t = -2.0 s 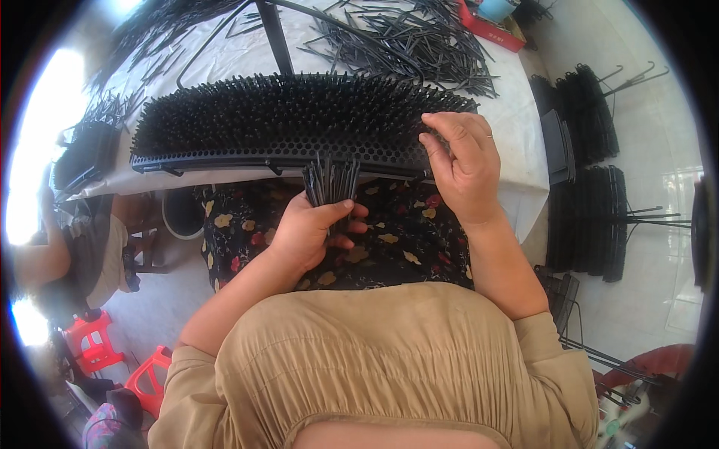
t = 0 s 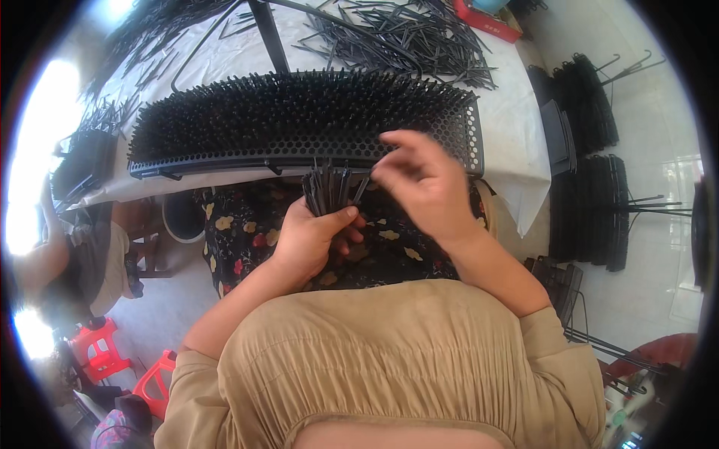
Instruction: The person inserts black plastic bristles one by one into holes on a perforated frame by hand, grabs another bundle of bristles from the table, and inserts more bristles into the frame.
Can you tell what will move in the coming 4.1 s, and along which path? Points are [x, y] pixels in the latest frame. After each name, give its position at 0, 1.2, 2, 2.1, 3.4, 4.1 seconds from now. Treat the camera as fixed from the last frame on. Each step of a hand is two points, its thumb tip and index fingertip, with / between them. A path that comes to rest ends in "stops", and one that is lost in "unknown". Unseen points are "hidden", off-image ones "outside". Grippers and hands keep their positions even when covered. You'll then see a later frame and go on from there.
bundle of black plastic bristles: [331, 193] [271, 193] [263, 200] [264, 200] [278, 198] [278, 197]
left hand: [351, 209]/[352, 206] [291, 203]/[294, 195] [287, 203]/[291, 208] [285, 204]/[289, 207] [299, 206]/[306, 201] [300, 204]/[306, 203]
right hand: [386, 168]/[388, 144] [296, 148]/[297, 127] [290, 150]/[284, 125] [288, 164]/[287, 134] [339, 123]/[341, 107] [311, 141]/[299, 127]

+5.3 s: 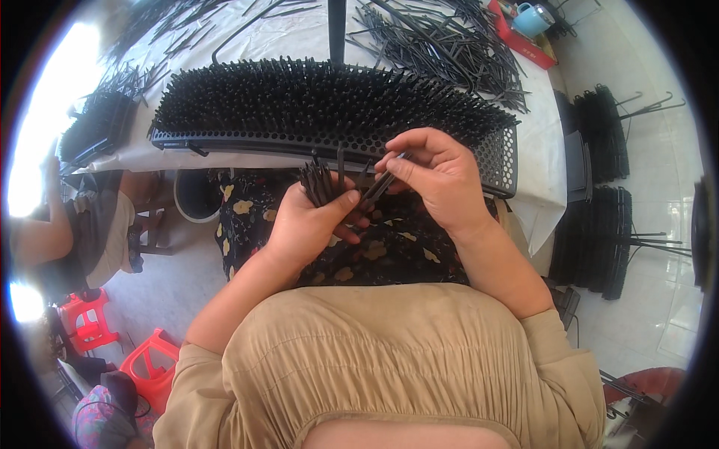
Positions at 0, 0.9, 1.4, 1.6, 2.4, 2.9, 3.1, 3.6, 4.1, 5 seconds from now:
bundle of black plastic bristles: [324, 189] [320, 179] [337, 192] [345, 195] [332, 176] [333, 179] stops
left hand: [354, 193]/[354, 186] [340, 184]/[351, 178] [364, 202]/[373, 193] [371, 211]/[384, 201] [362, 192]/[359, 191] [352, 187]/[365, 183] [353, 191]/[362, 185] [356, 197]/[362, 190] [355, 200]/[359, 193] [351, 197]/[357, 195]
right hand: [392, 161]/[389, 145] [385, 127]/[383, 114] [372, 191]/[368, 138] [379, 191]/[370, 155] [459, 140]/[467, 128] [442, 150]/[444, 140] [443, 147]/[446, 140] [432, 146]/[433, 139] [425, 144]/[423, 135] [413, 137]/[408, 119]

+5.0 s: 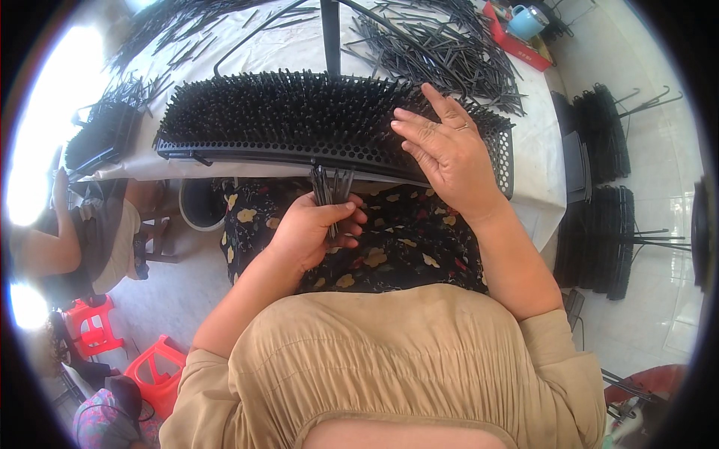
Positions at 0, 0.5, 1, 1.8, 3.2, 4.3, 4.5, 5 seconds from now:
bundle of black plastic bristles: [331, 191] [354, 193] [354, 185] [350, 192] [370, 207] [361, 205] stops
left hand: [349, 204]/[356, 202] [376, 200]/[388, 203] [369, 194]/[373, 196] [364, 194]/[377, 192] [385, 224]/[391, 229] [377, 222]/[384, 225] [375, 222]/[382, 225] [378, 216]/[390, 218]
right hand: [407, 144]/[401, 126] [381, 198]/[375, 166] [474, 155]/[481, 140] [439, 159]/[435, 146] [483, 156]/[492, 145] [465, 152]/[468, 141] [463, 155]/[469, 144] [402, 201]/[400, 170]

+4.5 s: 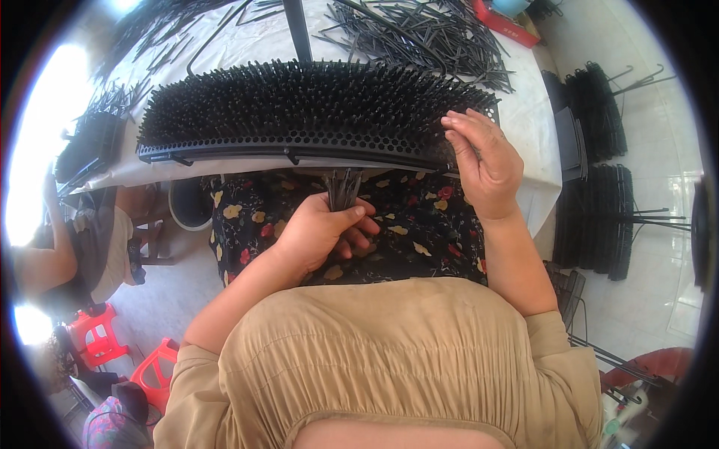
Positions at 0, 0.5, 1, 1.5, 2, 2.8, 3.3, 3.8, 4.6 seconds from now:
bundle of black plastic bristles: [343, 192] [337, 192] [313, 200] [287, 191] [277, 190] [285, 183] [295, 183] [312, 183] [298, 188]
left hand: [359, 209]/[367, 212] [360, 203]/[373, 204] [336, 207]/[350, 208] [315, 200]/[311, 193] [304, 199]/[302, 190] [293, 190]/[306, 189] [304, 190]/[316, 190] [320, 193]/[335, 190] [312, 201]/[323, 197]
right hand: [446, 133]/[450, 121] [382, 185]/[377, 153] [336, 185]/[327, 168] [331, 117]/[332, 107] [342, 117]/[341, 106] [329, 123]/[323, 115] [312, 120]/[298, 106] [316, 174]/[300, 152] [349, 119]/[346, 110]

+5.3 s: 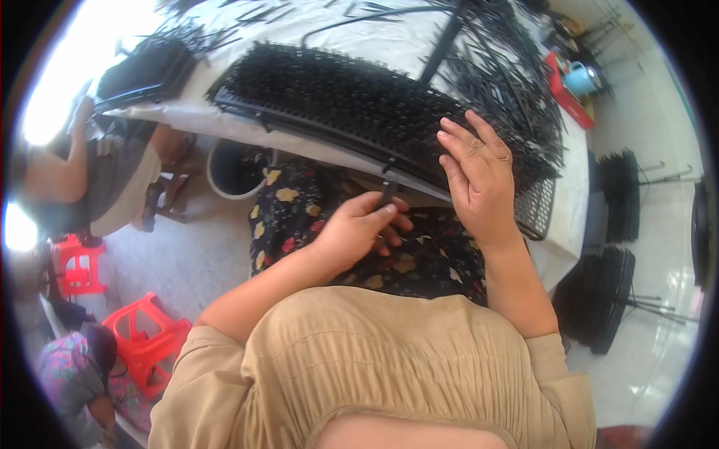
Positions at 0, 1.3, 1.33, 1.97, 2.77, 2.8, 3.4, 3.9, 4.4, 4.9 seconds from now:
bundle of black plastic bristles: hidden hidden hidden hidden [229, 66] [234, 65] [241, 43] [450, 145] [437, 216] [423, 199]
left hand: [391, 206]/[404, 209] [401, 241]/[405, 229] [401, 241]/[405, 228] [384, 221]/[386, 209] [238, 78]/[234, 78] [236, 79]/[236, 79] [223, 53]/[233, 46] [469, 168]/[471, 162] [432, 236]/[434, 229] [421, 212]/[421, 208]
right hand: [444, 158]/[438, 139] [466, 178]/[468, 164] [465, 176]/[467, 162] [451, 155]/[455, 133] [534, 178]/[533, 172] [534, 178]/[533, 173] [485, 180]/[496, 158] [491, 152]/[447, 145] [452, 220]/[453, 205] [508, 181]/[514, 178]

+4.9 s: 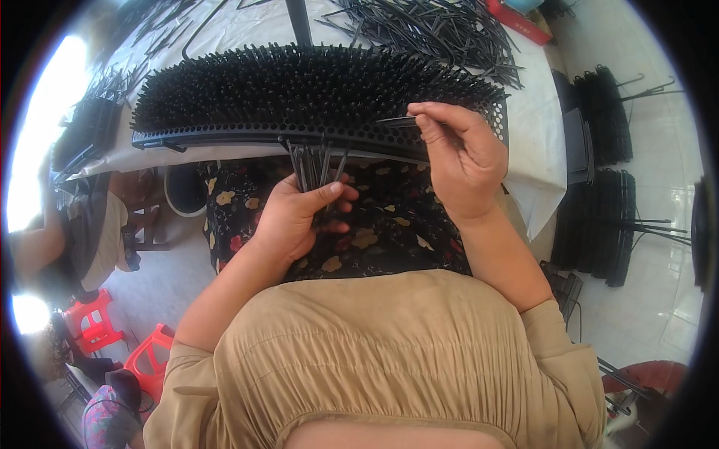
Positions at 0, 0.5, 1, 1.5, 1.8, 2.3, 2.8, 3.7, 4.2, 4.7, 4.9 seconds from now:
bundle of black plastic bristles: [313, 171] [318, 171] [337, 178] [330, 161] [332, 169] [329, 167] [326, 175] [340, 177] [351, 180] [341, 175] [339, 176]
left hand: [337, 182]/[341, 176] [339, 181]/[346, 177] [362, 193]/[365, 185] [347, 176]/[353, 171] [336, 178]/[364, 172] [351, 175]/[362, 170] [351, 189]/[353, 183] [362, 191]/[367, 189] [374, 194]/[382, 185] [364, 191]/[370, 189] [366, 196]/[372, 191]
right hand: [422, 116]/[427, 111] [376, 118]/[371, 100] [367, 174]/[367, 150] [445, 123]/[455, 108] [429, 130]/[433, 122] [431, 125]/[429, 113] [402, 130]/[397, 116] [417, 129]/[422, 121] [391, 173]/[391, 147] [479, 141]/[497, 120] [467, 137]/[482, 119]

